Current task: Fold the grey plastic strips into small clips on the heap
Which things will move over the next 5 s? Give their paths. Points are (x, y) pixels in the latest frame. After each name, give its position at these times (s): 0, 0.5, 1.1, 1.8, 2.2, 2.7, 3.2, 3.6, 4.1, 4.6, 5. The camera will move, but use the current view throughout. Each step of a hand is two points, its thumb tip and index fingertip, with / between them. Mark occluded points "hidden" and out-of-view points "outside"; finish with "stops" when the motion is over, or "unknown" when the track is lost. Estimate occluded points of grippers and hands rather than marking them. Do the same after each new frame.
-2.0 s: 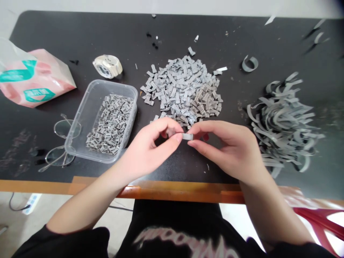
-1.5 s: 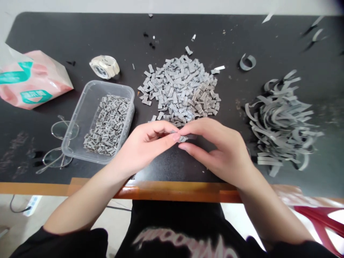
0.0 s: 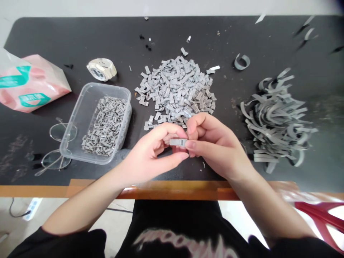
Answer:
grey strip with buckle: (178, 143) (181, 148) (178, 140) (183, 139) (176, 136) (179, 134) (179, 136) (181, 138) (177, 135) (175, 133) (180, 141)
left hand: (184, 155)/(186, 143) (184, 148)/(186, 147) (181, 145)/(183, 142) (177, 140)/(181, 140) (180, 142)/(178, 131) (175, 137)/(177, 132) (172, 137)/(178, 137) (177, 141)/(179, 142) (171, 136)/(176, 139) (171, 134)/(174, 137) (176, 141)/(178, 147)
right hand: (181, 147)/(192, 139) (182, 150)/(192, 141) (184, 146)/(184, 144) (180, 144)/(180, 133) (176, 142)/(179, 135) (178, 139)/(181, 135) (174, 138)/(178, 130) (177, 133)/(180, 136) (174, 138)/(175, 133) (176, 138)/(177, 136) (180, 140)/(189, 147)

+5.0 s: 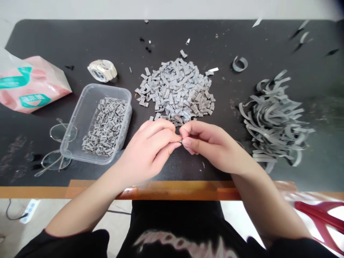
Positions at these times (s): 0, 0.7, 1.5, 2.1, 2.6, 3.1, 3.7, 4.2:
grey strip with buckle: (180, 141) (178, 139) (179, 126) (206, 126) (206, 126) (206, 126) hidden hidden
grey strip with buckle: (241, 145) (241, 145) (241, 145) (241, 145) (241, 145) (247, 136) (176, 130) (179, 130)
handful of small grey buckles: hidden hidden hidden hidden (108, 122) (83, 115) (154, 140) (158, 138)
left hand: (176, 141)/(178, 147) (176, 142)/(178, 149) (175, 136)/(175, 150) (124, 119)/(129, 134) (111, 125)/(113, 128) (91, 110)/(91, 116) (168, 119)/(165, 132) (169, 120)/(171, 125)
right hand: (180, 140)/(189, 147) (179, 138)/(182, 136) (175, 134)/(180, 147) (188, 103)/(190, 116) (230, 110)/(221, 108) (238, 136)/(232, 139) (177, 129)/(176, 129) (172, 134)/(173, 132)

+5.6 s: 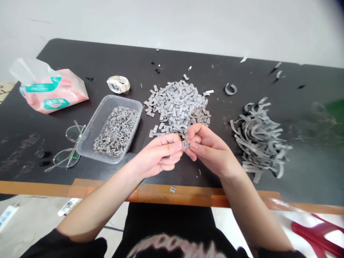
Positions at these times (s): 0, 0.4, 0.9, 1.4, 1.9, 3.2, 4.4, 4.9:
grey strip with buckle: (185, 145) (187, 146) (187, 150) (182, 140) (183, 140) (182, 137) (184, 145) (184, 147)
handful of small grey buckles: hidden hidden (173, 145) (168, 141) (168, 140) (167, 138) (169, 140) (172, 142)
left hand: (187, 145)/(174, 152) (189, 144)/(177, 151) (190, 147)/(181, 151) (184, 138)/(182, 148) (184, 137)/(183, 148) (186, 136)/(179, 144) (187, 139)/(177, 148) (187, 140)/(176, 150)
right hand: (190, 145)/(190, 142) (190, 145)/(190, 145) (184, 151)/(189, 149) (180, 143)/(184, 143) (181, 143)/(186, 143) (182, 138)/(182, 135) (183, 148)/(189, 146) (185, 149)/(182, 145)

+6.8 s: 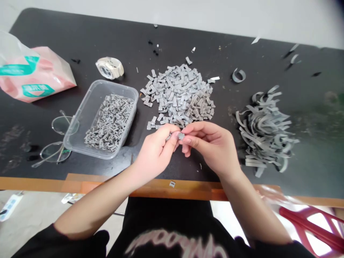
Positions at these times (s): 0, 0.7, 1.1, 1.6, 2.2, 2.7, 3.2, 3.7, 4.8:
grey strip with buckle: (181, 136) (186, 132) (180, 128) (184, 135) (184, 133) (184, 132) (185, 133) (183, 131) (184, 134)
handful of small grey buckles: (169, 136) (171, 135) (168, 132) (173, 141) (176, 143) (168, 137) (169, 136) (172, 133) (169, 136)
left hand: (180, 133)/(180, 143) (191, 135)/(190, 133) (183, 129)/(183, 130) (182, 141)/(189, 130) (178, 139)/(185, 134) (180, 136)/(182, 135) (182, 134)/(181, 137) (178, 134)/(180, 134) (182, 134)/(180, 135)
right hand: (179, 140)/(183, 135) (186, 134)/(192, 129) (188, 137)/(185, 137) (184, 142)/(185, 135) (184, 135)/(184, 136) (179, 134)/(184, 140) (182, 138)/(181, 134) (184, 134)/(182, 135) (183, 137)/(181, 136)

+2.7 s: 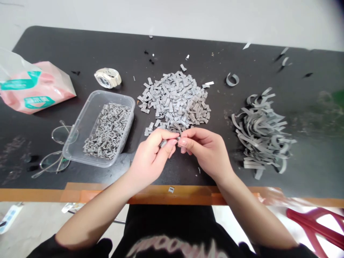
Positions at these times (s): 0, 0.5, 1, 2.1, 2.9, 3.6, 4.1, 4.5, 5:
grey strip with buckle: (179, 138) (180, 139) (178, 137) (179, 140) (177, 140) (173, 137) (183, 125) hidden hidden
handful of small grey buckles: (163, 143) (164, 142) (168, 139) (164, 142) (163, 136) (161, 134) (157, 140) (153, 144) (171, 158)
small grey buckle: (171, 189) (171, 189) (171, 189) (171, 189) (171, 189) (171, 189) (171, 189) (171, 190) (185, 165)
left hand: (175, 142)/(177, 141) (176, 140)/(176, 143) (174, 140)/(175, 139) (177, 140)/(175, 141) (177, 137)/(173, 142) (176, 134)/(170, 142) (168, 128)/(170, 135) (162, 123)/(169, 137) (181, 147)/(179, 159)
right hand: (174, 140)/(179, 146) (177, 144)/(176, 140) (179, 140)/(177, 141) (178, 143)/(176, 141) (176, 142)/(171, 144) (173, 141)/(172, 141) (182, 125)/(178, 122) (174, 190)/(173, 191) (185, 168)/(182, 169)

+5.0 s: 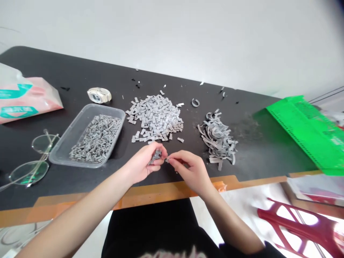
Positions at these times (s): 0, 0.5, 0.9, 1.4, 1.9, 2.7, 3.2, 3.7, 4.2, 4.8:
handful of small grey buckles: (156, 155) (159, 156) (157, 157) (156, 154) (154, 152) (144, 141) (144, 138) (151, 143) stops
bunch of grey strips: hidden (216, 131) (216, 132) (216, 131) (239, 125) (153, 168) (160, 168) stops
grey plastic strip: hidden hidden hidden hidden hidden hidden (153, 161) (164, 144) (160, 142) (162, 138)
left hand: (164, 146)/(163, 154) (165, 147)/(168, 155) (163, 152)/(169, 153) (162, 151)/(167, 151) (160, 148)/(165, 149) (148, 132)/(153, 135) (149, 135)/(155, 134) (162, 142)/(161, 144) (161, 141)/(156, 148) (160, 141)/(159, 144)
right hand: (168, 161)/(165, 163) (202, 142)/(198, 141) (215, 137)/(212, 137) (213, 132)/(214, 128) (241, 118)/(242, 115) (151, 169)/(149, 171) (155, 163)/(160, 168) (163, 146)/(164, 151) (162, 143)/(161, 147) (165, 140)/(158, 142)

